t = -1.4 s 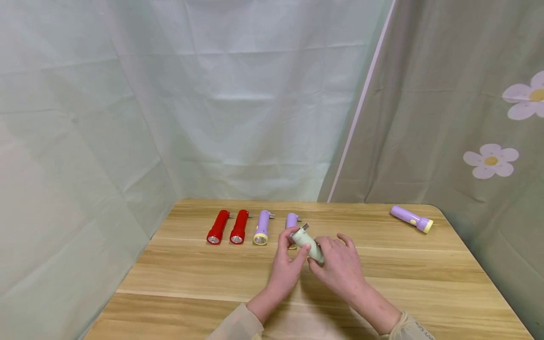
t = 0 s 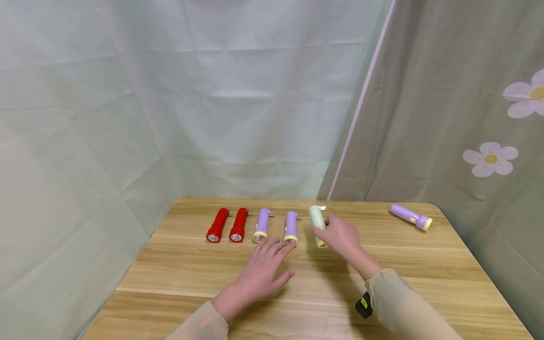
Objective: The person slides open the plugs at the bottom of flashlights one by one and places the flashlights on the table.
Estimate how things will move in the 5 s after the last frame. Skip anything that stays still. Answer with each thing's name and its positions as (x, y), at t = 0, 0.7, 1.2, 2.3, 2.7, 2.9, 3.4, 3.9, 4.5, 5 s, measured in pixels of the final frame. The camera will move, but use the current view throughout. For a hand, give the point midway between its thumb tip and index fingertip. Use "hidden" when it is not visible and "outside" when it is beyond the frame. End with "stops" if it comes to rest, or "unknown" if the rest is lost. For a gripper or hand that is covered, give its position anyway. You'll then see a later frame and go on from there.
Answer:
left hand: (285, 258) (283, 269) (284, 272) (287, 274) (290, 271) (297, 270) (327, 270) (349, 275) (358, 280) (358, 281)
right hand: (310, 230) (307, 233) (305, 232) (306, 230) (314, 226) (328, 223) (372, 219) (409, 220) (406, 219) (401, 220)

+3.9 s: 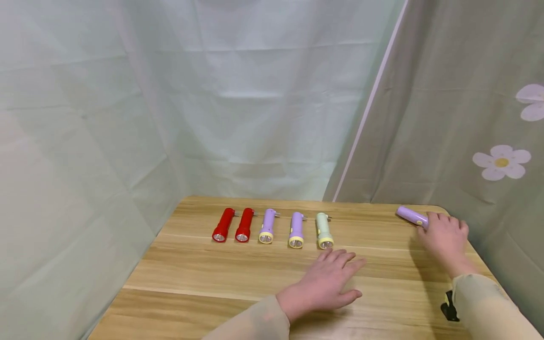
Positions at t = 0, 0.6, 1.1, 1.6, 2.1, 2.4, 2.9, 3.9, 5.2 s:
purple flashlight with yellow rim: (419, 219) (419, 219) (416, 218) (417, 220) (414, 230) (409, 237) (408, 239) (398, 239) (326, 240)
left hand: (356, 277) (366, 283) (365, 284) (366, 286) (364, 296) (351, 301) (341, 300) (340, 296) (294, 236)
right hand: (416, 223) (414, 221) (408, 222) (412, 224) (411, 233) (403, 242) (403, 241) (389, 243) (319, 242)

